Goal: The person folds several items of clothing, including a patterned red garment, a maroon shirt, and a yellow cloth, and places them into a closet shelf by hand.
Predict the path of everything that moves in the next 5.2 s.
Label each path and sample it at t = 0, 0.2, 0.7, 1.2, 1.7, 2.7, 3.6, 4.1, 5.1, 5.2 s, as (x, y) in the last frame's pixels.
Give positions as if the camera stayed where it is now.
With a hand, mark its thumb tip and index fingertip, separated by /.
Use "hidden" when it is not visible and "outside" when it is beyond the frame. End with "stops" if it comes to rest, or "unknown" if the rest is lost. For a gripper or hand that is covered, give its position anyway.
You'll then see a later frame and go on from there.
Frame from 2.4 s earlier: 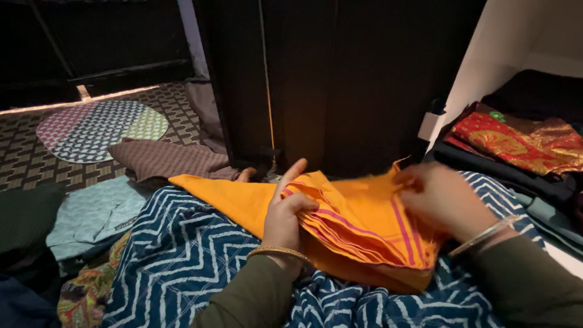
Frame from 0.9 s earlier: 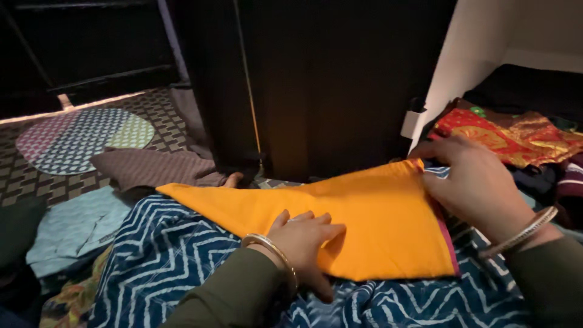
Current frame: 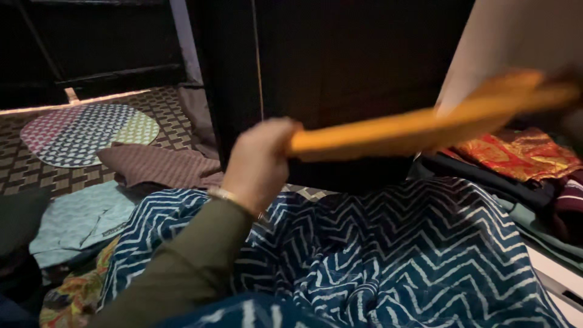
orange-yellow cloth with pink stripes: (419, 129) (402, 216) (438, 223) (455, 219) (425, 224) (418, 210) (348, 138) (274, 202) (306, 190) (308, 188)
left hand: (284, 143)/(298, 129) (287, 236)/(301, 235) (409, 202)/(410, 189) (419, 186)/(417, 162) (324, 209)/(327, 197) (287, 165)/(303, 177) (303, 198)/(299, 159) (242, 190)/(254, 178) (296, 167)/(292, 155) (300, 160)/(294, 151)
right hand: (513, 176)/(492, 159) (516, 185)/(501, 171) (468, 166)/(458, 160) (524, 160)/(532, 159) (563, 236)/(530, 212) (503, 172)/(533, 130) (288, 35)/(278, 28) (265, 187)/(268, 183) (312, 154)/(305, 150) (313, 159)/(307, 146)

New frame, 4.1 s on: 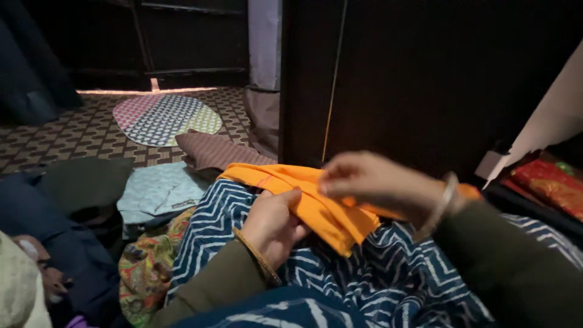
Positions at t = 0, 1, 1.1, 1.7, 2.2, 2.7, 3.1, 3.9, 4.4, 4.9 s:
orange-yellow cloth with pink stripes: (323, 205) (363, 196) (363, 195) (398, 171) (393, 152) (398, 159) (390, 159) (381, 160) (374, 163) (359, 166)
left hand: (294, 188)/(306, 179) (357, 173)/(355, 161) (360, 168)/(353, 158) (340, 187)/(313, 168) (279, 160)/(263, 154) (269, 178)/(252, 163) (262, 120)/(261, 146) (232, 145)/(231, 139) (217, 131)/(224, 127) (220, 95)/(231, 96)
right hand: (320, 189)/(319, 186) (373, 163)/(363, 159) (374, 168)/(367, 155) (478, 103)/(459, 92) (519, 82)/(486, 78) (542, 107)/(523, 90) (529, 102)/(515, 94) (517, 110)/(504, 108) (511, 118)/(504, 120) (510, 136)/(474, 144)

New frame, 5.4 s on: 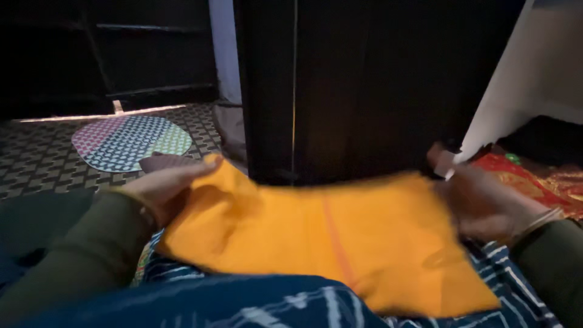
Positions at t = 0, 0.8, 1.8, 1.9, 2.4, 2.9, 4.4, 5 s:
orange-yellow cloth with pink stripes: (323, 232) (343, 185) (329, 114) (332, 198) (329, 250) (321, 255) (341, 206) (410, 246)
left hand: (205, 131)/(216, 146) (181, 123)/(201, 121) (144, 124)/(155, 123) (163, 202)/(169, 201) (198, 204)/(194, 221) (198, 205)/(186, 219) (185, 177)/(190, 165) (301, 180)/(292, 180)
right hand: (435, 153)/(413, 186) (488, 158)/(451, 171) (391, 189)/(393, 183) (445, 230)/(449, 227) (442, 245)/(464, 254) (435, 251)/(452, 256) (505, 228)/(483, 214) (534, 203)/(520, 205)

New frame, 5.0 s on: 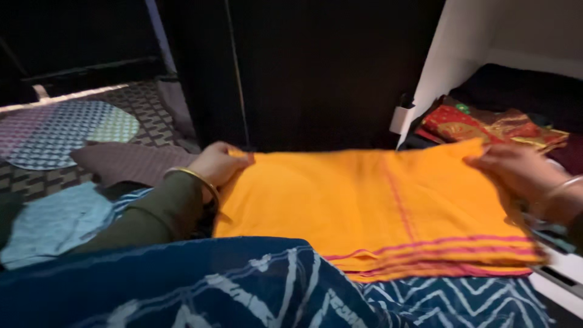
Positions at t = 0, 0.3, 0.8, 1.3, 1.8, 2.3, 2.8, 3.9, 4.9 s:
orange-yellow cloth with pink stripes: (369, 208) (367, 209) (379, 208) (362, 207) (366, 206) (365, 200) (377, 205) (384, 199) (401, 206)
left hand: (254, 157)/(246, 157) (251, 191)/(242, 149) (267, 173)/(245, 155) (274, 193)/(247, 189) (270, 175)/(247, 155) (254, 144)/(259, 147) (264, 140)/(272, 144) (281, 203)/(284, 178) (318, 194)/(325, 197)
right hand: (478, 152)/(467, 155) (475, 173)/(474, 192) (487, 192)/(508, 174) (430, 206)/(436, 174) (460, 249)/(441, 203) (465, 228)/(444, 192) (514, 216)/(494, 197) (500, 234)/(496, 171) (532, 184)/(518, 158)

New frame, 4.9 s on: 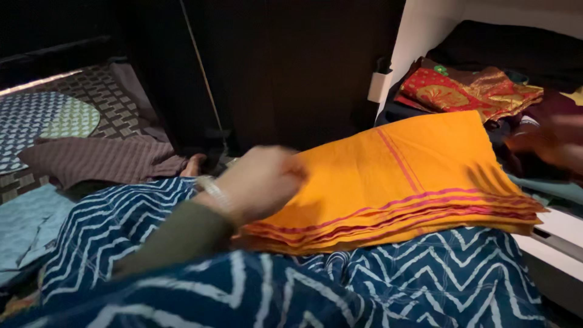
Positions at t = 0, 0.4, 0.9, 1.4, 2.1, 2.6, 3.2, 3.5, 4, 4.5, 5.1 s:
orange-yellow cloth with pink stripes: (378, 182) (362, 179) (361, 187) (358, 171) (283, 186) (292, 198) (306, 177) (408, 109) (453, 185) (456, 173) (434, 172)
left hand: (288, 180)/(298, 181) (407, 182)/(368, 138) (306, 184)/(271, 168) (428, 239)/(374, 172) (226, 173)/(220, 135) (273, 189)/(265, 159) (288, 121)/(316, 127) (347, 79)/(392, 68) (369, 156)/(364, 161) (429, 156)/(413, 120) (457, 163)/(400, 108)
right hand: (510, 142)/(495, 115) (392, 140)/(391, 121) (450, 144)/(432, 160) (477, 113)/(459, 127) (353, 141)/(362, 146) (324, 175)/(345, 161) (301, 150)/(290, 148) (464, 87)/(415, 104) (506, 154)/(487, 166) (482, 119)/(468, 98) (431, 124)/(434, 112)

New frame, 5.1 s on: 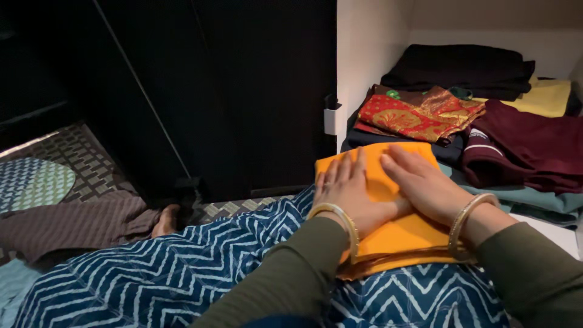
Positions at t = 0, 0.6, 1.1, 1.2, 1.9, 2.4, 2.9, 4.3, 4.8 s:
orange-yellow cloth with pink stripes: (392, 208) (407, 196) (394, 208) (390, 208) (386, 207) (388, 210) (395, 209) (397, 208) (405, 210)
left hand: (409, 200)/(357, 148) (394, 178)/(367, 146) (344, 162)/(349, 149) (344, 158)/(343, 149) (346, 145)/(328, 161) (342, 155)/(323, 160) (377, 174)/(342, 157) (380, 173)/(357, 147) (426, 202)/(372, 153)
right hand: (387, 161)/(392, 148) (436, 179)/(444, 148) (394, 195)/(391, 160) (393, 196)/(390, 160) (391, 194)/(387, 161) (386, 197)/(386, 163) (388, 194)/(394, 159) (404, 175)/(414, 151) (381, 154)/(393, 142)

